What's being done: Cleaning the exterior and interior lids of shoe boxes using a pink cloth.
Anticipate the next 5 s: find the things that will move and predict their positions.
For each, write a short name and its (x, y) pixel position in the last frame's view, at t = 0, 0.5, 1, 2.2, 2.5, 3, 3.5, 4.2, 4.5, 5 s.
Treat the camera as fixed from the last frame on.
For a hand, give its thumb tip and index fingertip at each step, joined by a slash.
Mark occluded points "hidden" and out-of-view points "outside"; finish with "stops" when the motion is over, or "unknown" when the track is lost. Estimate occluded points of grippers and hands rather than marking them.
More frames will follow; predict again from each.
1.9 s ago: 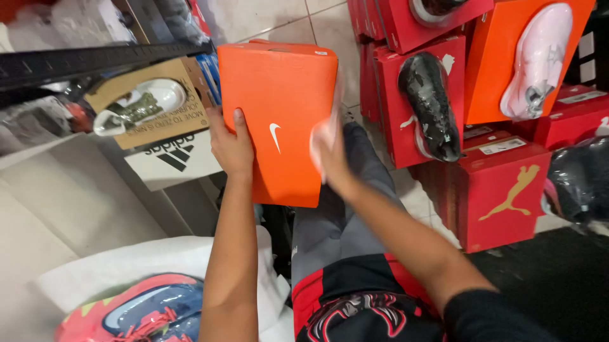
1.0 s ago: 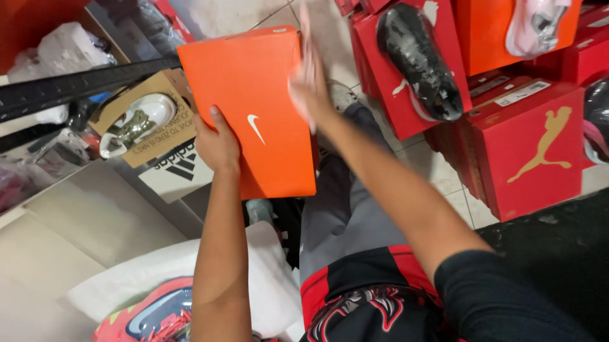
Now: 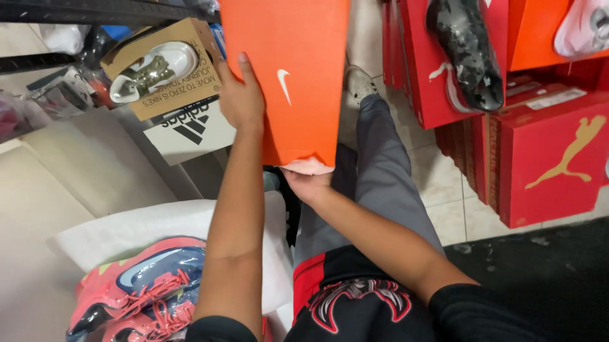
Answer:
orange Nike shoe box: (285, 81) (293, 71) (296, 77) (292, 72) (294, 70) (285, 68) (293, 65) (292, 67) (291, 67) (270, 64)
pink cloth: (308, 167) (332, 108) (274, 20) outside (255, 23) (273, 86) (343, 96) (323, 189) (315, 53) (257, 122)
left hand: (240, 57)/(233, 63) (240, 56)/(236, 59) (234, 59)/(231, 53) (249, 49)/(238, 59) (225, 59)/(232, 52) (215, 73)/(213, 51) (244, 49)/(233, 50) (238, 52)/(234, 50) (213, 57)/(229, 50) (240, 99)/(229, 89)
right hand: (321, 146)/(303, 131) (333, 150)/(347, 106) (291, 72)/(273, 48) outside (266, 81)/(245, 53) (279, 134)/(256, 113) (336, 81)/(360, 48) (318, 176)/(322, 157) (319, 118)/(314, 81) (314, 108)/(314, 78)

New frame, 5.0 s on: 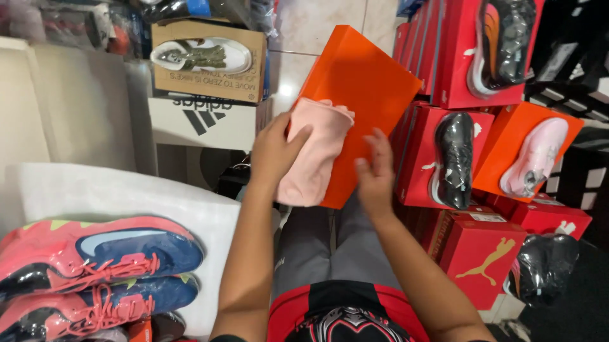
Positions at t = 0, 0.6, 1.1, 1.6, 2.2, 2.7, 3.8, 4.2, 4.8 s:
orange Nike shoe box: (348, 116) (393, 152) (377, 146) (374, 153) (371, 150) (386, 145) (374, 146) (386, 140) (374, 143)
pink cloth: (314, 152) (408, 158) (427, 159) (434, 200) (430, 160) (464, 163) (426, 201) (450, 160) (464, 161)
left hand: (314, 130)/(300, 116) (428, 127)/(430, 114) (441, 145)/(448, 122) (447, 194)/(453, 162) (449, 163)/(446, 134) (485, 162)/(498, 126) (427, 205)/(443, 177) (469, 169)/(479, 137) (480, 173)/(493, 141)
right hand: (359, 161)/(367, 139) (506, 201)/(478, 159) (465, 193)/(473, 170) (463, 194)/(467, 169) (463, 195)/(462, 171) (476, 184)/(472, 157) (472, 187)/(473, 163) (478, 182)/(469, 170) (464, 195)/(462, 174)

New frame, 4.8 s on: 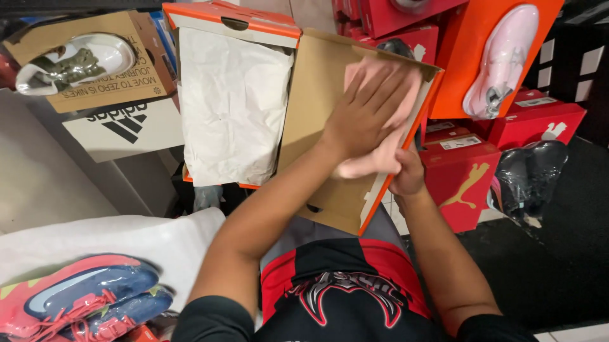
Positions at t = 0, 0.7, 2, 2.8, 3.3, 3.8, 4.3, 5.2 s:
orange Nike shoe box: (290, 114) (290, 113) (212, 111) (297, 267) (307, 291) (310, 273) (314, 237) (306, 216)
pink cloth: (383, 119) (365, 140) (275, 206) (331, 308) (335, 316) (338, 283) (337, 248) (334, 221)
left hand: (403, 129)/(411, 87) (372, 137)/(377, 112) (237, 188)/(232, 180) (303, 288)/(309, 264) (312, 307)/(313, 292) (320, 280)/(328, 282) (320, 249)/(326, 247) (318, 224)/(316, 224)
right hand: (399, 151)/(397, 124) (399, 148)/(398, 112) (239, 49)/(239, 1) (341, 229)/(330, 198) (330, 256)/(326, 241) (317, 245)/(314, 233) (320, 213)/(317, 203) (310, 193)/(305, 186)

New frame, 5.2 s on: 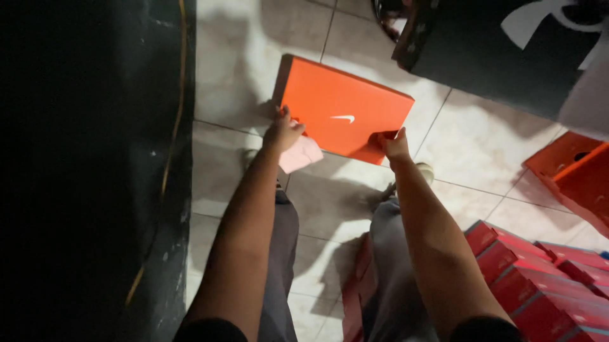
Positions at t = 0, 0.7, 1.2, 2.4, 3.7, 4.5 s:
orange Nike shoe box: (343, 111) (344, 97) (353, 115) stops
pink cloth: (301, 155) (304, 143) (302, 205) (493, 268) outside outside
left hand: (304, 122)/(284, 105) (301, 120)/(285, 96) (308, 179)/(300, 168) (510, 238)/(504, 219) outside outside
right hand: (372, 133)/(384, 127) (387, 136)/(407, 114) (358, 177)/(374, 171) (553, 275)/(515, 238) outside outside

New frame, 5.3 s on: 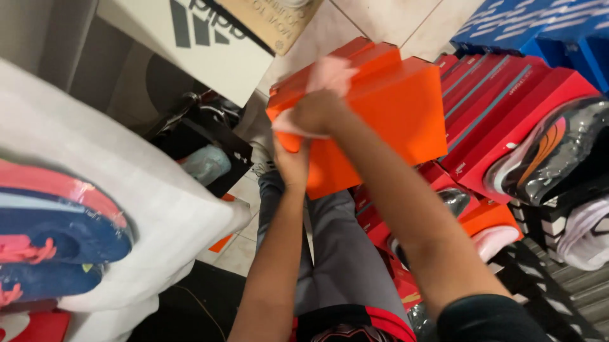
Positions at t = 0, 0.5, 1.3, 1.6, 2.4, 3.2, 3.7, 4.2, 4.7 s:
pink cloth: (322, 87) (381, 74) (374, 115) (401, 129) (386, 105) (398, 150) (422, 121) (415, 107) (411, 93)
orange Nike shoe box: (366, 128) (357, 135) (361, 127) (360, 127) (360, 124) (363, 130) (358, 127) (360, 131) (354, 130)
left hand: (308, 131)/(275, 122) (305, 129)/(271, 119) (275, 133)/(275, 115) (276, 128)/(280, 120) (276, 130)/(276, 120) (283, 120)/(271, 121) (287, 122)/(275, 121) stops
right hand: (308, 117)/(314, 117) (388, 70)/(393, 69) (313, 138)/(331, 119) (348, 147)/(361, 122) (345, 126)/(359, 100) (348, 169)/(365, 145) (420, 104)/(424, 85) (415, 91)/(419, 70) (400, 71)/(411, 53)

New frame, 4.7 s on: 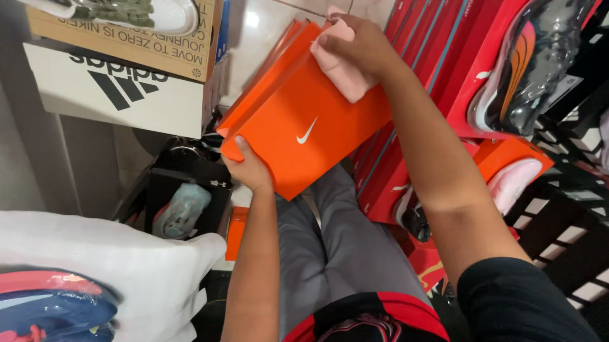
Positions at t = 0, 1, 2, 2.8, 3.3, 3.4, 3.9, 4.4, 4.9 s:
pink cloth: (343, 65) (357, 104) (341, 160) (351, 172) (300, 183) (320, 178) (371, 106) (223, 177) (229, 115)
orange Nike shoe box: (306, 122) (318, 105) (302, 103) (301, 102) (298, 102) (303, 103) (306, 103) (237, 156) (215, 173)
left hand: (239, 135)/(227, 140) (274, 115)/(255, 95) (270, 116)/(249, 105) (269, 116)/(248, 105) (271, 121)/(252, 114) (274, 122)/(255, 115) (266, 126)/(255, 112) (151, 197)/(163, 155) (155, 192)/(141, 158)
right hand: (317, 49)/(327, 22) (359, 79)/(375, 62) (332, 138)/(342, 121) (357, 159)/(361, 148) (365, 159)/(355, 150) (370, 154)/(358, 146) (375, 84)/(361, 96) (226, 233)/(208, 192) (220, 117)/(223, 83)

